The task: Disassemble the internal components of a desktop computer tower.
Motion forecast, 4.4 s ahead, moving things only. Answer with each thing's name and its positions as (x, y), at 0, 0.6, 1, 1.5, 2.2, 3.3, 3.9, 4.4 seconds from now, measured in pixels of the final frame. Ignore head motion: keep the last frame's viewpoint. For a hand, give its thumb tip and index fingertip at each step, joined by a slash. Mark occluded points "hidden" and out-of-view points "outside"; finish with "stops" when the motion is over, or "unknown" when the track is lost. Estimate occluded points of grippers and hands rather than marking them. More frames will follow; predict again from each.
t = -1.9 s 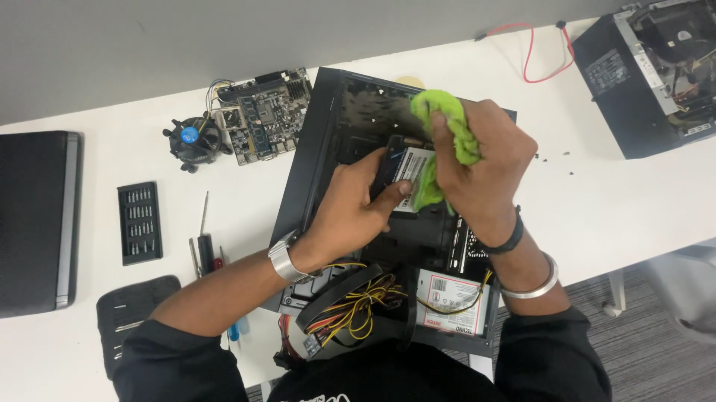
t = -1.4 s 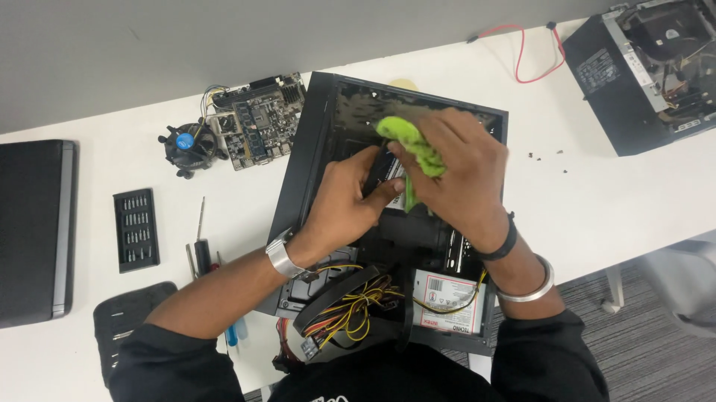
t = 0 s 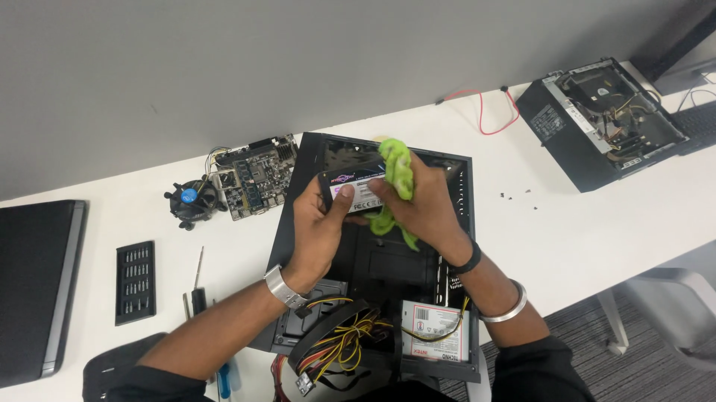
black SSD with white label: (358, 190) (252, 159) (240, 185) (275, 190) stops
green cleaning cloth: (396, 181) (577, 200) (496, 242) (487, 227) (483, 249) stops
open black computer tower case: (375, 255) (375, 255) (375, 255) (375, 255) (385, 238) (423, 212) (419, 205) (426, 201)
left hand: (349, 186)/(354, 177) (248, 148)/(242, 141) (242, 177)/(233, 182) (301, 221)/(296, 197) (366, 363)/(395, 318) (369, 278)/(369, 246) (308, 246)/(335, 237) (324, 210)/(323, 183)
right hand: (384, 168)/(389, 158) (636, 206)/(599, 171) (502, 228)/(502, 232) (488, 236)/(495, 228) (454, 366)/(433, 298) (534, 290)/(511, 296) (541, 306)/(508, 294) (491, 281)/(482, 274)

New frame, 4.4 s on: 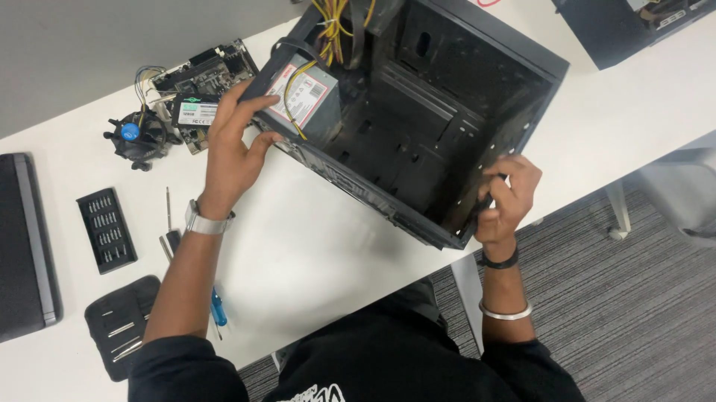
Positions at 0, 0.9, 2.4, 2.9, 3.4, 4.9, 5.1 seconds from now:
green cleaning cloth: (481, 166) (481, 166) (481, 166) (436, 233) (462, 228) (512, 110) (512, 110)
open black computer tower case: (408, 112) (462, 124) stops
left hand: (286, 136)/(276, 99) (315, 221)/(318, 203) unknown
right hand: (490, 205)/(479, 193) (653, 267)/(653, 255) (438, 248)/(441, 240) (434, 235)/(434, 240) (460, 229)/(456, 230) (608, 241)/(607, 239) (657, 321)/(653, 298)

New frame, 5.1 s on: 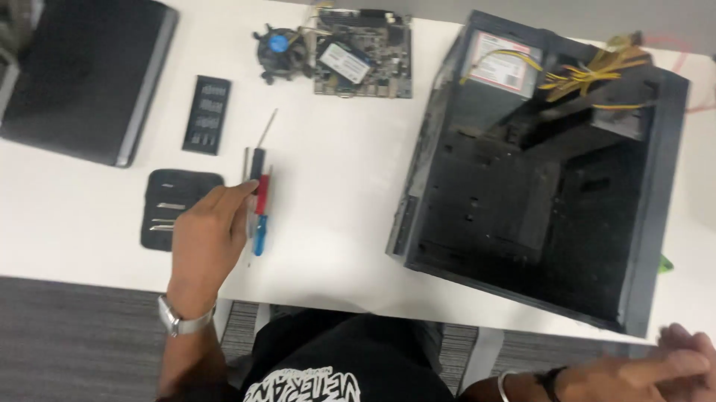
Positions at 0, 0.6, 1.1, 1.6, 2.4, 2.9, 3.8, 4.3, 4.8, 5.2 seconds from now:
open black computer tower case: (543, 173) (510, 177) (419, 160) (433, 147) (430, 146) (457, 111) (445, 79) (406, 67) (422, 62) (422, 62)
blue-handled screwdriver: (260, 234) (260, 234) (260, 234) (260, 234) (238, 235) (288, 30) (215, 60) (245, 108) (351, 109) (373, 104)
left hand: (243, 201)/(250, 186) (261, 189)/(253, 173) (243, 224)/(230, 228) (209, 251)/(200, 252) (250, 246)/(242, 251) (281, 42)/(292, 48) (221, 71)/(239, 76) (243, 108)/(267, 103) (353, 108)/(359, 114) (373, 91)/(373, 111)
right hand: (673, 354)/(673, 334) (399, 304)/(438, 309) (391, 343)/(420, 328) (392, 339)/(417, 308) (378, 333)/(408, 311) (398, 276)/(426, 270) (329, 245)/(375, 241) (277, 206)/(331, 217) (398, 134)/(386, 104) (361, 68)/(367, 87)

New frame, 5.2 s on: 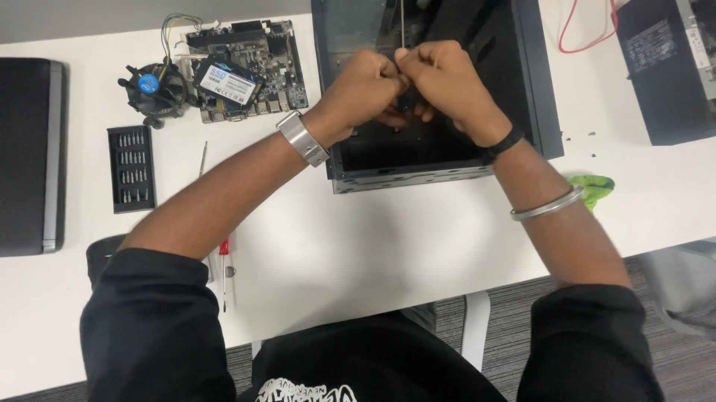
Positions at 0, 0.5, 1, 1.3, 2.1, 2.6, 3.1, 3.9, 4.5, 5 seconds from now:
blue-handled screwdriver: (404, 89) (411, 74) (415, 82) (414, 85) (411, 85) (407, 91) (409, 88) (405, 85) (408, 80) (400, 77)
left hand: (407, 77)/(403, 96) (420, 116)/(392, 94) (406, 17)/(386, 30) (419, 0)/(397, 25) outside/(405, 20) outside/(404, 23) outside/(405, 18) outside/(404, 7) outside/(408, 12) (404, 3)/(403, 12)

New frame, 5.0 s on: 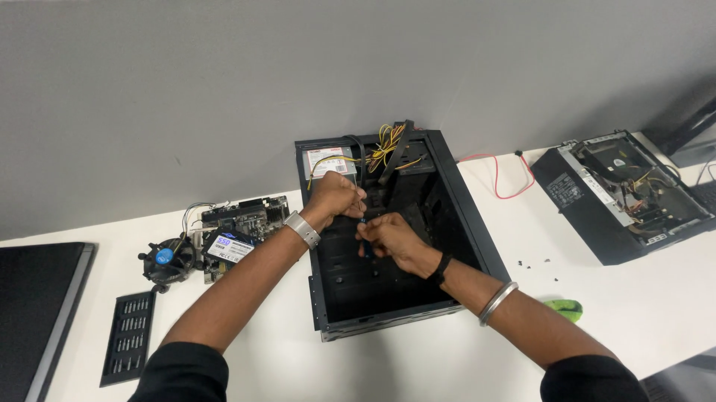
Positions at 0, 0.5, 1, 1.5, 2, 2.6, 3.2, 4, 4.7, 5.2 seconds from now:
blue-handled screwdriver: (365, 238) (368, 231) (369, 220) (375, 219) (368, 232) (368, 233) (369, 230) (371, 221) (364, 225) (364, 226)
left hand: (361, 193)/(361, 198) (375, 204)/(366, 220) (371, 196)/(367, 209) (369, 191)/(367, 200) (364, 187)/(365, 198) (364, 189)/(362, 197) (367, 185)/(366, 193) (380, 203)/(361, 220) (368, 190)/(362, 204) (367, 190)/(362, 204)
right hand: (359, 228)/(359, 240) (362, 222)/(367, 237) (362, 217)/(374, 233) (370, 226)/(380, 226) (362, 220)/(362, 232) (362, 221)/(366, 232) (362, 221)/(360, 230) (365, 224)/(375, 226) (370, 210)/(353, 227) (357, 214)/(361, 231)

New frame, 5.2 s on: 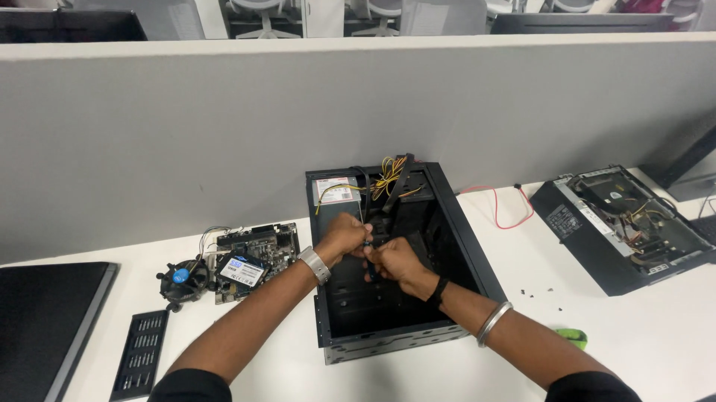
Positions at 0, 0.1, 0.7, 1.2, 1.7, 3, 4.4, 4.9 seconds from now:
left hand: (372, 226)/(367, 239) (377, 229)/(365, 246) (368, 233)/(361, 242) (365, 226)/(366, 233) (383, 243)/(360, 259) (383, 235)/(366, 256) (385, 238)/(365, 259) (388, 240)/(362, 257)
right hand: (362, 249)/(366, 265) (363, 249)/(369, 267) (358, 251)/(374, 265) (359, 257)/(362, 269) (371, 264)/(380, 275) (374, 261)/(373, 263) (371, 267)/(375, 272) (373, 274)/(374, 270)

